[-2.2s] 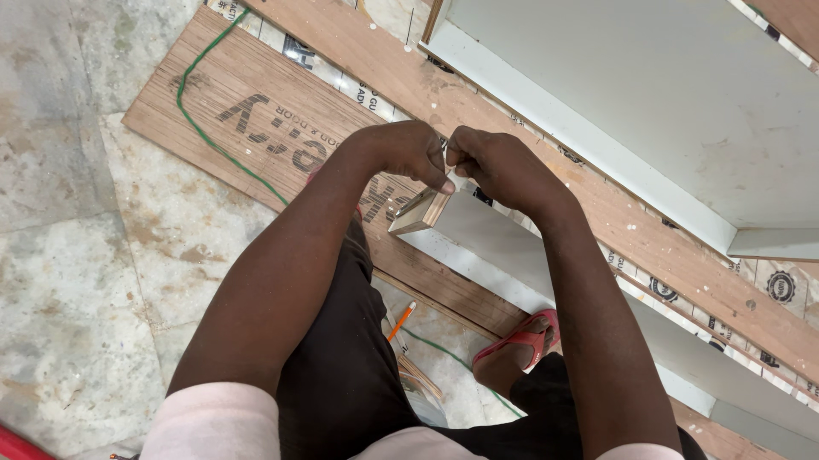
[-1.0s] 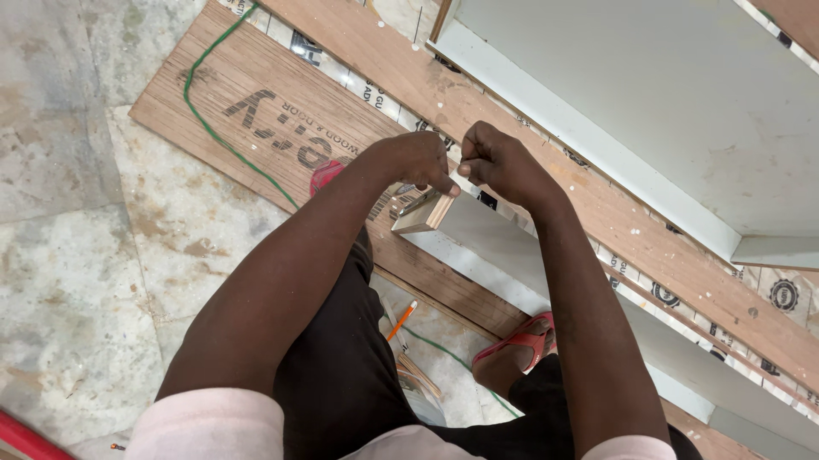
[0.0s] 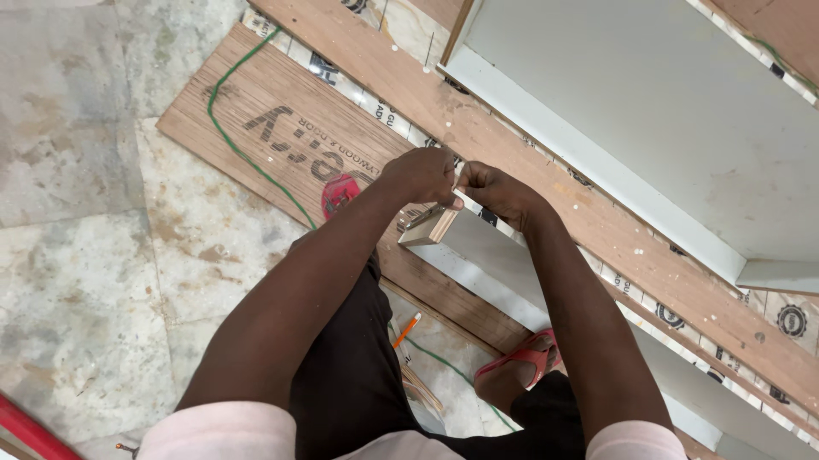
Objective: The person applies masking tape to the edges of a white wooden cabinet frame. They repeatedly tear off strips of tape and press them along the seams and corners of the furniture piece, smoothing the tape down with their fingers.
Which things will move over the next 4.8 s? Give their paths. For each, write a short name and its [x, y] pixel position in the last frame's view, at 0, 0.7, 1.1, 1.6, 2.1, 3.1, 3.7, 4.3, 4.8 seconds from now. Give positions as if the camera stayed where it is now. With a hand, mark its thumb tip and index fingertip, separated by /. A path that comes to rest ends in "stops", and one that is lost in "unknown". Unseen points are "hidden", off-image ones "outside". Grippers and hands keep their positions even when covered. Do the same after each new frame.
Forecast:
long white cabinet frame: [653, 358] [637, 390] [637, 389] [641, 399] [639, 391] [674, 394] [715, 413] [706, 388] [676, 372]
roll of masking tape: hidden hidden hidden hidden hidden hidden [582, 161] [561, 218] [564, 220]
left hand: [457, 209]/[439, 186] [455, 214]/[436, 187] [445, 199]/[423, 188] [449, 213]/[441, 198] [457, 196]/[434, 189] [458, 200]/[435, 184] [565, 191]/[582, 191] [568, 271]/[555, 246] [566, 277]/[561, 247]
right hand: [457, 192]/[460, 191] [463, 204]/[461, 190] [460, 209]/[466, 186] [451, 212]/[462, 187] [478, 200]/[481, 177] [548, 253]/[556, 235] [668, 317]/[675, 300] [628, 332]/[639, 294] [686, 355]/[716, 341]

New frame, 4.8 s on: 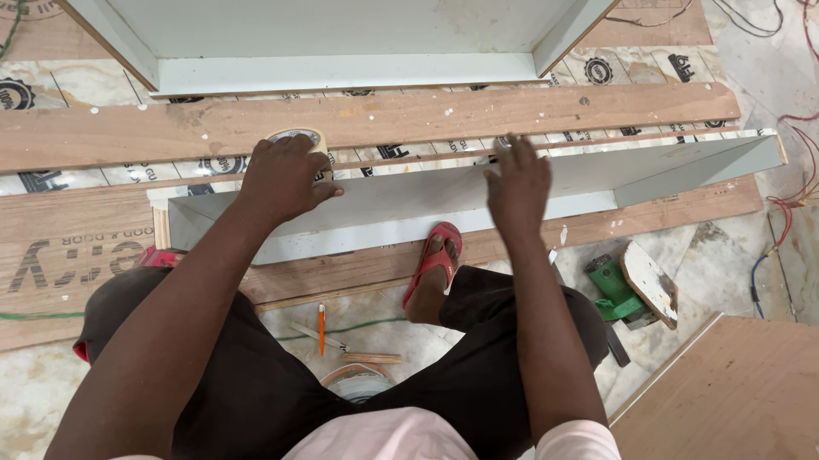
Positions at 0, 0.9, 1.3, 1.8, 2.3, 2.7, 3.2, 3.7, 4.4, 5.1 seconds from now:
long white cabinet frame: [473, 198] [470, 196] [522, 203] [479, 201] [451, 215] [461, 211] [484, 209] [493, 203] [398, 188] [323, 194]
roll of masking tape: [297, 149] [317, 114] [426, 157] [600, 220] [497, 322] hidden hidden hidden hidden hidden
left hand: [340, 194]/[322, 172] [342, 152]/[341, 139] [433, 198]/[446, 136] [405, 203]/[406, 167] [397, 203]/[388, 184] [384, 208]/[380, 172] [364, 207]/[364, 192] [364, 190]/[363, 180] [289, 178]/[286, 160] [165, 194]/[150, 176]
right hand: [487, 175]/[497, 147] [510, 161]/[531, 140] [449, 177]/[435, 172] [597, 232]/[592, 231] [486, 332]/[490, 332] [525, 263]/[546, 249] [571, 181]/[582, 161] [595, 174]/[602, 163] [550, 155]/[560, 148] [449, 160]/[456, 147]

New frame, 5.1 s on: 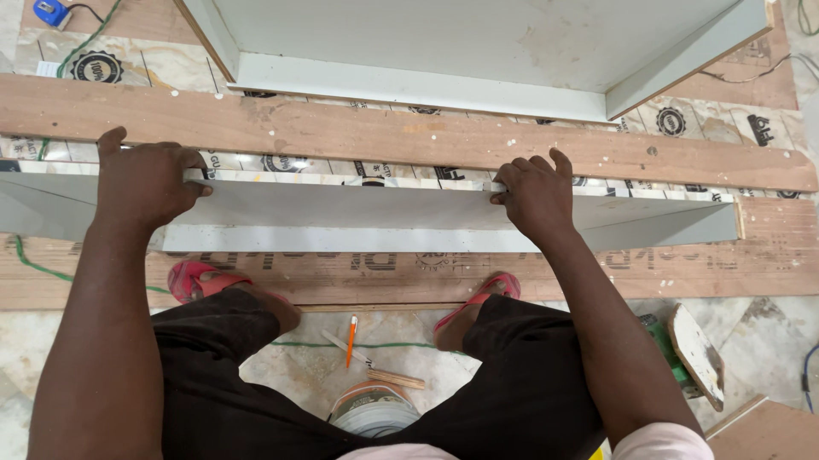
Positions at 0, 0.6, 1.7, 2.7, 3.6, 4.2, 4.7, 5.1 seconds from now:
long white cabinet frame: [358, 213] [361, 218] [366, 223] [390, 235] [318, 223] [312, 226] [354, 233] [297, 225]
left hand: [205, 191]/[194, 171] [392, 171]/[378, 161] [383, 181]/[363, 190] [443, 209]/[432, 187] [435, 204]/[417, 189] [439, 204]/[423, 189] [406, 207]/[399, 184] [319, 204]/[309, 182]
right hand: [493, 196]/[503, 184] [442, 180]/[448, 159] [481, 176]/[488, 169] [448, 206]/[465, 187] [700, 228]/[709, 194] [708, 230]/[713, 199] [687, 226]/[702, 216] [634, 229]/[664, 213]

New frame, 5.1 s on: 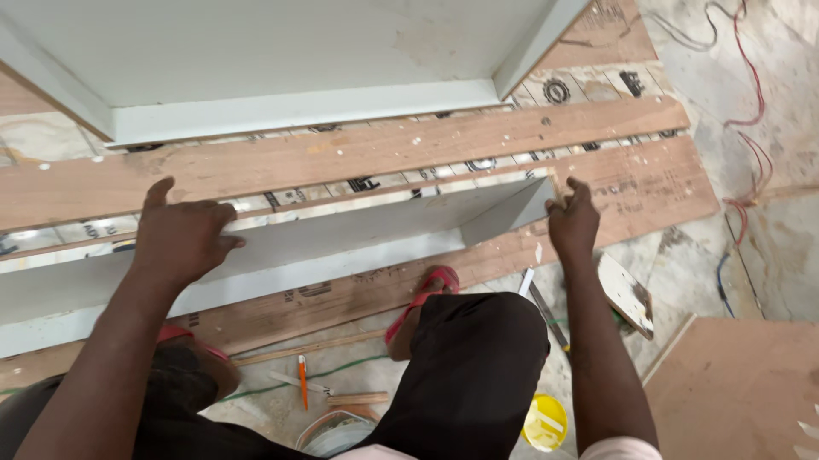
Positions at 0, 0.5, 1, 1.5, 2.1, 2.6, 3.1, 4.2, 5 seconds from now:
long white cabinet frame: [237, 268] [156, 290] [199, 281] [249, 276] [255, 277] [151, 277] stops
roll of masking tape: hidden hidden hidden [470, 372] [461, 380] [502, 292] [486, 245] [418, 224] [339, 205]
left hand: [242, 245]/[227, 224] [135, 279]/[117, 253] [430, 204]/[422, 198] [453, 198]/[443, 197] [466, 194]/[443, 208] [452, 162]/[442, 169] [458, 288]/[456, 244] [417, 266]/[421, 206] [372, 205]/[357, 157]
right hand: [551, 202]/[572, 181] [469, 242]/[491, 203] [489, 220]/[478, 214] [501, 283]/[494, 287] [444, 397]/[436, 385] [501, 313]/[512, 311] [517, 205]/[515, 191] [461, 197]/[462, 186] [372, 214]/[381, 186]

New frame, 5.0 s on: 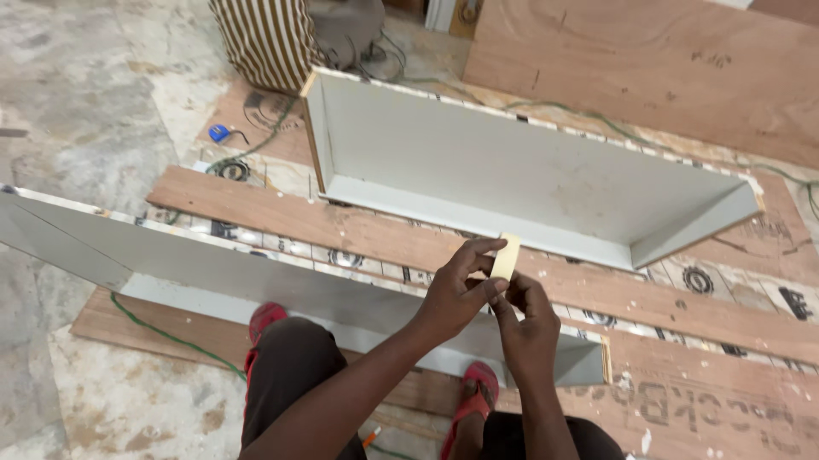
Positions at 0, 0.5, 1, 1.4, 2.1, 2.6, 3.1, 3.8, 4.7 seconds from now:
roll of masking tape: [504, 261] [484, 251] [493, 250] [502, 249] [502, 251] [504, 251] [506, 249] [511, 250] [501, 250]
left hand: [502, 283]/[502, 244] [471, 267]/[464, 246] [477, 269]/[471, 250] [475, 267]/[473, 258] [478, 267]/[473, 260] [477, 265]/[476, 259] [478, 264]/[477, 257] [479, 265]/[479, 255] [471, 260]/[463, 255]
right hand: [495, 293]/[509, 274] [483, 284]/[491, 269] [487, 287]/[494, 273] [492, 286]/[499, 272] [493, 287]/[501, 273] [495, 288]/[501, 273] [495, 286]/[502, 273] [498, 286]/[503, 272] [490, 284]/[496, 271]

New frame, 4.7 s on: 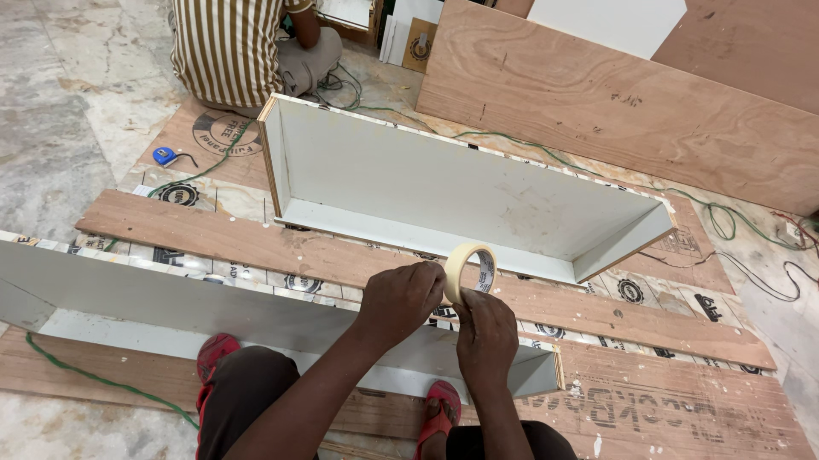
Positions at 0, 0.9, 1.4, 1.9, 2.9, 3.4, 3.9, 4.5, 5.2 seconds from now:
roll of masking tape: [470, 272] [462, 282] [462, 278] [461, 284] [489, 322] [600, 389] [583, 386] [571, 383] [570, 382]
left hand: [440, 282]/[432, 277] [439, 279]/[435, 274] [445, 285]/[439, 278] [454, 287]/[440, 282] [482, 301]/[473, 299] [587, 349]/[577, 346] [556, 345]/[547, 345] [544, 346]/[536, 346] [543, 345]/[535, 346]
right hand: [461, 306]/[466, 292] [454, 308]/[461, 294] [463, 302]/[468, 290] [456, 303]/[464, 290] [478, 319]/[491, 293] [596, 380]/[600, 365] [574, 367]/[571, 373] [561, 365]/[561, 374] [562, 364]/[560, 371]

